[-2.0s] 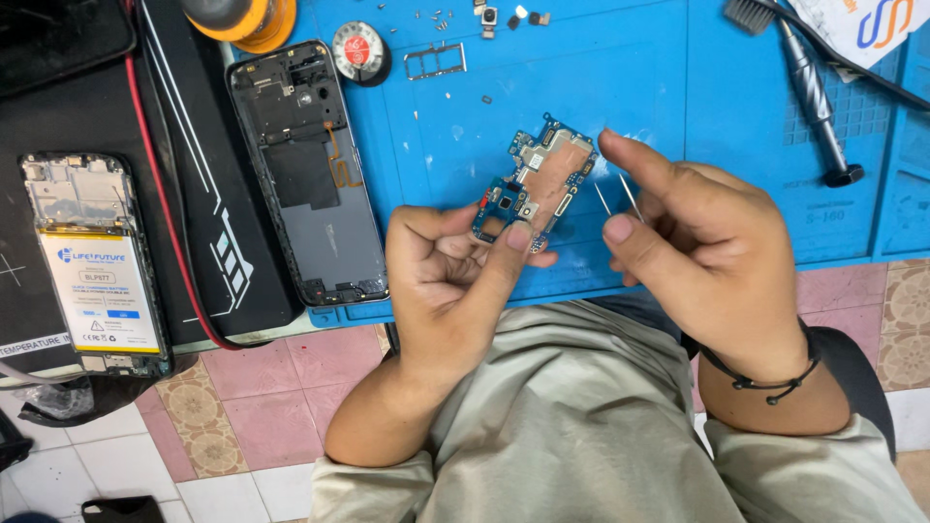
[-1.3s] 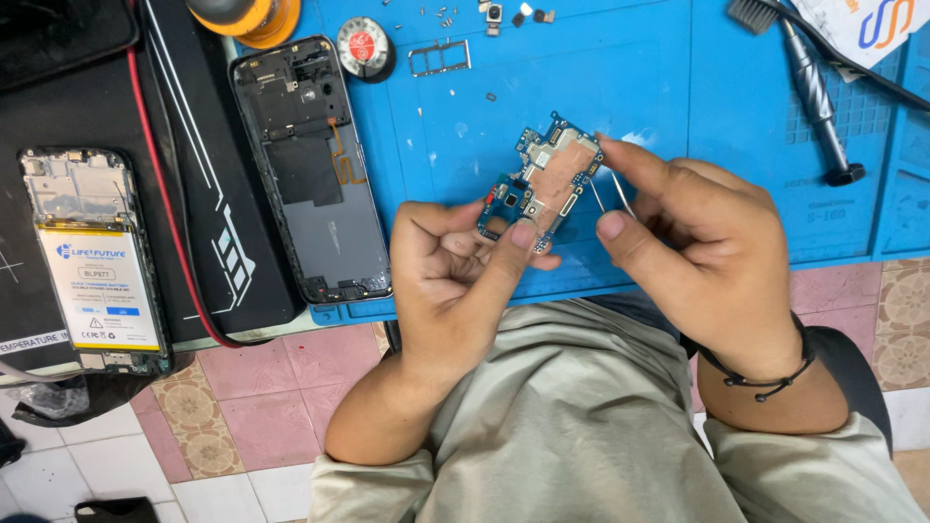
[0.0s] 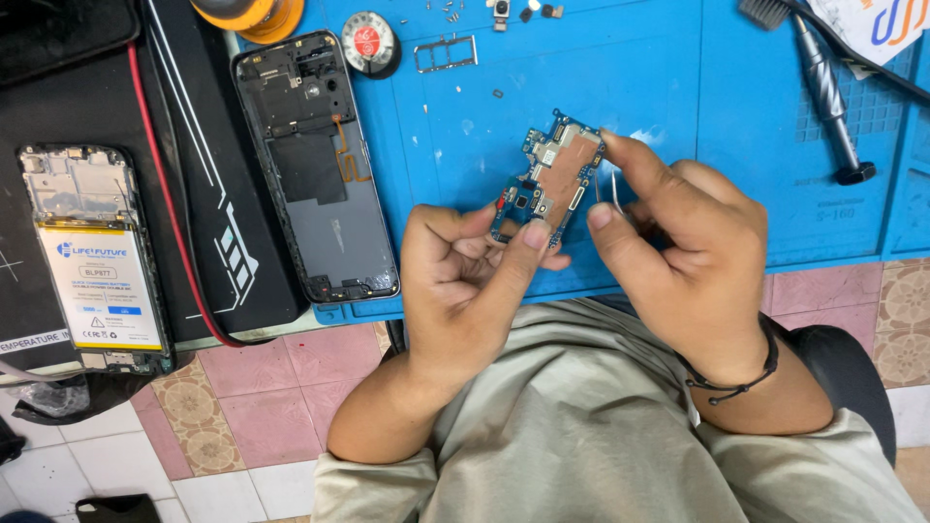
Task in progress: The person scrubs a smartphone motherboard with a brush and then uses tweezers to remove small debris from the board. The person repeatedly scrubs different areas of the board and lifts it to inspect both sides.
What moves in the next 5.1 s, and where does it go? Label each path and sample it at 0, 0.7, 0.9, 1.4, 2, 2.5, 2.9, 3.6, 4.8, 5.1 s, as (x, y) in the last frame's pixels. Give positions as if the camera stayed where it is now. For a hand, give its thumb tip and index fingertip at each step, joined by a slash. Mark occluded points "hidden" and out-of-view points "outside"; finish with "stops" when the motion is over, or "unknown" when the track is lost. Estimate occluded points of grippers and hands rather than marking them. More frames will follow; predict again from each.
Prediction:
right hand: (595, 211)/(612, 138) (594, 202)/(612, 139) (594, 202)/(614, 136) (594, 201)/(616, 127) (598, 201)/(613, 138) (596, 207)/(615, 141) (601, 213)/(624, 145) (603, 207)/(627, 146) stops

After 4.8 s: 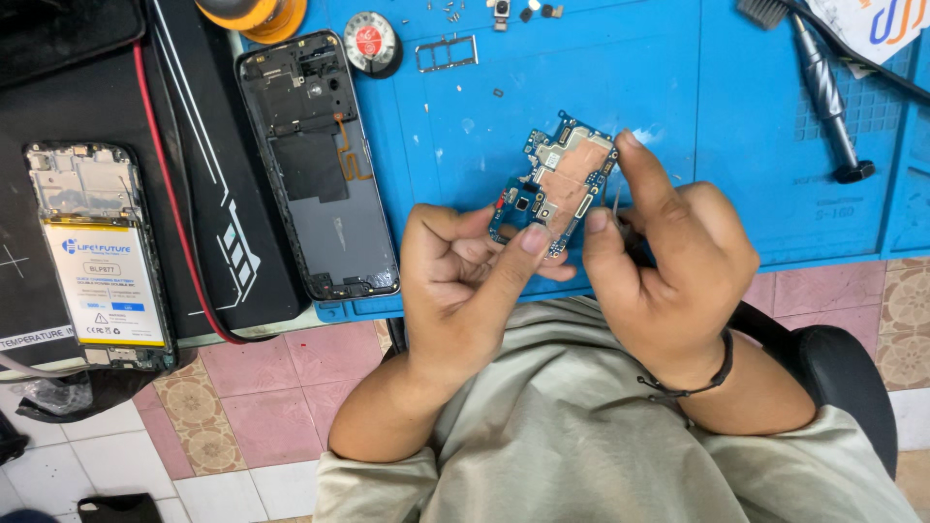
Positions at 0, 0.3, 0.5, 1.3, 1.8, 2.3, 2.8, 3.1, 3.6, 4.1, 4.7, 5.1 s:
curved metal tweezers: (615, 211) (616, 211) (618, 211) (698, 190) (739, 157) (764, 130) stops
tiny black square gasket: hidden hidden hidden (686, 123) (667, 104) stops
right hand: (598, 208)/(631, 142) (596, 208)/(630, 146) (596, 207)/(627, 150) (678, 177)/(678, 142) (722, 164)/(737, 141) (723, 213)/(725, 152) (640, 276)/(655, 176) (676, 287)/(697, 198) (675, 264)/(704, 155) (706, 263)/(732, 181) (715, 221)/(728, 173) (714, 184)/(717, 187)

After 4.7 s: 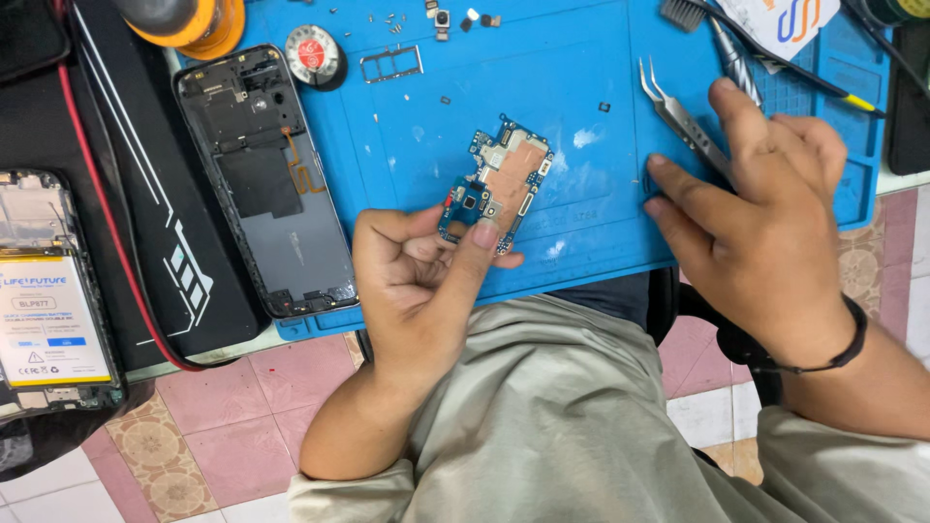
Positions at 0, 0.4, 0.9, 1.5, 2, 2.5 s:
tiny black rubber strip: (647, 185) (640, 181) hidden hidden hidden (574, 150)
right hand: (657, 213)/(663, 166) (652, 178)/(654, 180) (628, 118)/(626, 113) (597, 129)/(597, 119) (624, 121)/(601, 100) (599, 131)/(578, 82)

